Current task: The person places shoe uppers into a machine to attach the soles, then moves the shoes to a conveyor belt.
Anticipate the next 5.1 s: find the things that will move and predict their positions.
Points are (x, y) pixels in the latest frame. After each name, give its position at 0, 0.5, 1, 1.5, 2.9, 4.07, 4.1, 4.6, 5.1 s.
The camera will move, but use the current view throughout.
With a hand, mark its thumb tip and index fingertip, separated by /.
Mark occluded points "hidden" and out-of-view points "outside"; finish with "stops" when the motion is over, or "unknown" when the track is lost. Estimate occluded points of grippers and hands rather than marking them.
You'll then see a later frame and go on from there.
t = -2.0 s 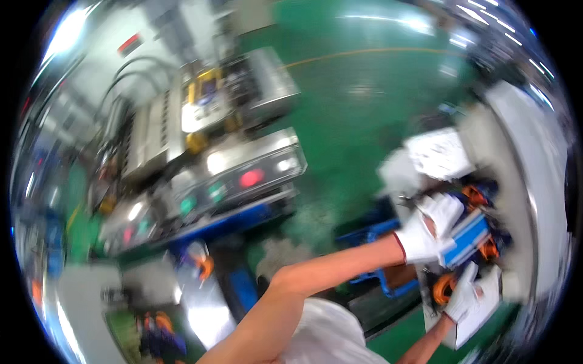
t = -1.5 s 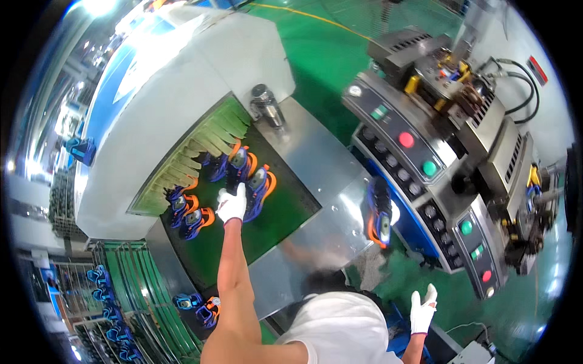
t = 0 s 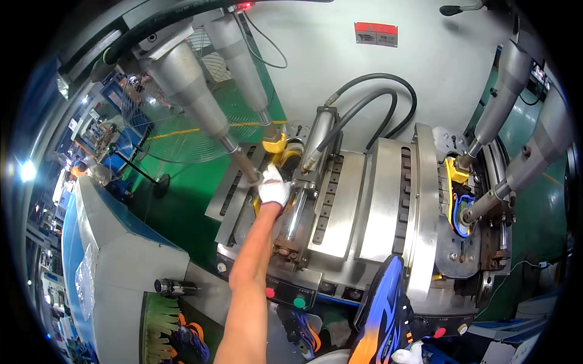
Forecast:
black, blue and orange sneaker: (286, 168) (233, 216) (246, 345) (256, 340) hidden (264, 345) stops
black, blue and orange sneaker: (383, 314) (317, 247) (290, 185) (265, 182) stops
black, blue and orange sneaker: outside outside outside outside (242, 353) (451, 348) (452, 348) (450, 341) (441, 357)
black, blue and orange sneaker: (463, 214) (463, 214) (463, 214) (463, 214) (463, 214) (463, 214) (463, 214) (463, 214) (436, 215)
left hand: (289, 180)/(270, 166) (232, 233)/(209, 216) (262, 349)/(243, 348) (277, 346)/(266, 346) outside (396, 349)/(396, 330) (394, 348)/(392, 330) (408, 296)/(404, 268) (431, 218)/(420, 206)
right hand: (387, 349)/(385, 336) (326, 263)/(332, 242) (290, 179)/(295, 174) (294, 292)/(286, 264) outside (467, 349)/(470, 333) (471, 348)/(470, 331) (441, 363)/(453, 344) outside

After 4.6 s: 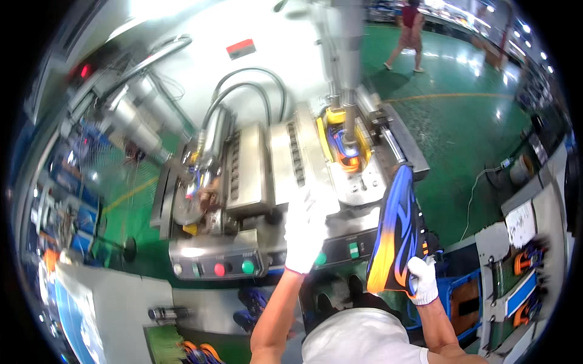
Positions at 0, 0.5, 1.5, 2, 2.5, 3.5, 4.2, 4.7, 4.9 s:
black, blue and orange sneaker: (397, 235) (422, 258) (354, 150) (356, 137) (348, 139) stops
black, blue and orange sneaker: (344, 148) (343, 156) outside (254, 346) (262, 347) stops
black, blue and orange sneaker: (210, 359) (210, 359) (210, 359) (210, 359) (221, 360) (202, 322) (302, 239) (261, 266) (258, 265)
left hand: (321, 207)/(308, 189) (342, 161)/(328, 156) outside (278, 346)/(260, 352) (207, 363)/outside (237, 332)/(233, 328) (217, 302)/(204, 298) (225, 316)/(214, 312) (217, 304)/(204, 297)
right hand: (410, 263)/(412, 243) (418, 294)/(422, 278) (353, 156)/(362, 152) (354, 145)/(365, 135) (313, 262)/(315, 234) (242, 339)/(231, 324) (338, 246)/(328, 245) (302, 279)/(295, 268) (295, 280)/(284, 260)

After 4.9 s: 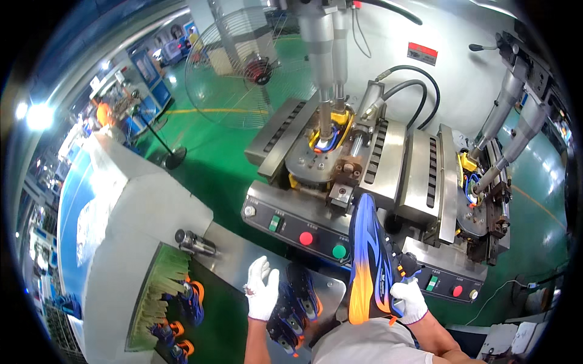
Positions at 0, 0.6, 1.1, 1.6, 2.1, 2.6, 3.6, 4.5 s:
black, blue and orange sneaker: (327, 138) (327, 138) (338, 141) (328, 140) (232, 277) (254, 338) (233, 354) outside
black, blue and orange sneaker: (372, 262) (386, 243) (393, 233) (393, 234) (346, 151) (340, 147) (322, 143) (322, 143)
left hand: (275, 273)/(264, 258) (314, 170)/(314, 154) (331, 162)/(329, 140) (325, 147)/(318, 127) (232, 300)/(212, 287) (279, 351)/(257, 347) outside outside
right hand: (391, 290)/(385, 266) (398, 273)/(393, 248) (402, 265)/(400, 238) (404, 260)/(405, 245) (331, 149)/(334, 147) (324, 146)/(326, 149) (279, 340)/(283, 326) unknown

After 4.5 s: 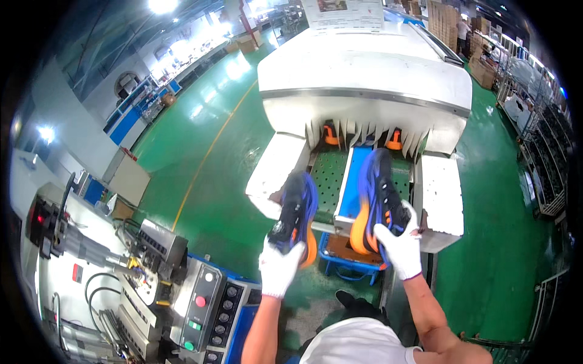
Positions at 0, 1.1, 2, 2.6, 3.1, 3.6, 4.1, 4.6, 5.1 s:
black, blue and orange sneaker: (297, 217) hidden (316, 151) (316, 151) (316, 151) hidden hidden hidden hidden
black, blue and orange sneaker: (135, 269) (135, 269) (135, 269) (152, 266) (152, 295) outside outside stops
black, blue and orange sneaker: (377, 202) hidden (379, 155) (379, 155) (379, 155) hidden hidden hidden hidden
black, blue and orange sneaker: hidden outside outside (220, 284) (160, 268) (161, 256) (152, 248) stops
left hand: (306, 244)/(288, 232) outside outside (164, 265)/(155, 272) (162, 315)/(159, 311) outside outside outside outside
right hand: (377, 227)/(401, 203) (269, 329)/(255, 321) outside (239, 290)/(241, 284) (174, 267)/(176, 263) (163, 258)/(165, 254) (219, 318)/(196, 323) (243, 350)/(224, 344) outside

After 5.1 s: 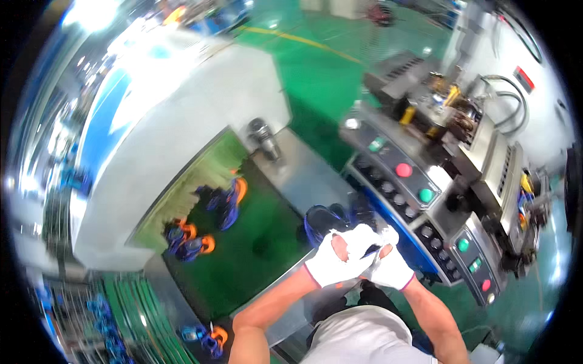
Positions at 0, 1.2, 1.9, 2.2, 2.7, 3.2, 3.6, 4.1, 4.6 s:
black, blue and orange sneaker: (439, 100) (439, 100) (439, 100) (434, 109) (435, 107) (346, 147) (292, 270) (304, 257) (263, 278)
black, blue and orange sneaker: (328, 227) (459, 225) (471, 203) (475, 214) (468, 220) (425, 107) (428, 120) (439, 108) (439, 108)
left hand: (372, 256)/(379, 241) (381, 188)/(373, 167) (423, 129)/(414, 106) (426, 119)/(416, 101) (433, 108)/(423, 93) (329, 175)/(305, 158) (290, 278)/(269, 280) (317, 277)/(301, 274) (274, 297)/(268, 294)
right hand: (356, 273)/(354, 248) (464, 252)/(462, 242) (479, 233)/(477, 216) (482, 243)/(480, 224) (472, 244)/(474, 235) (429, 105)/(433, 103) (419, 111)/(421, 112) (401, 212)/(406, 183) (326, 265)/(341, 250)

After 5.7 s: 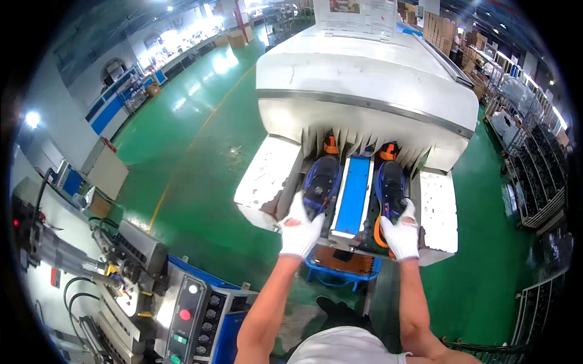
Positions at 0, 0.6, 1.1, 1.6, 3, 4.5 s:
black, blue and orange sneaker: (390, 196) (382, 172) (382, 172) (382, 172) (382, 172) hidden
black, blue and orange sneaker: (320, 187) (317, 169) (317, 169) (317, 169) (317, 169) hidden
black, blue and orange sneaker: hidden hidden hidden hidden (140, 309) outside
black, blue and orange sneaker: outside outside outside outside (138, 276) hidden
left hand: (321, 215)/(299, 194) (257, 343)/(246, 341) outside outside (146, 331)/(142, 328) outside
right hand: (383, 215)/(405, 198) (268, 273)/(256, 250) (259, 330)/(249, 326) outside (150, 275)/(151, 267) outside

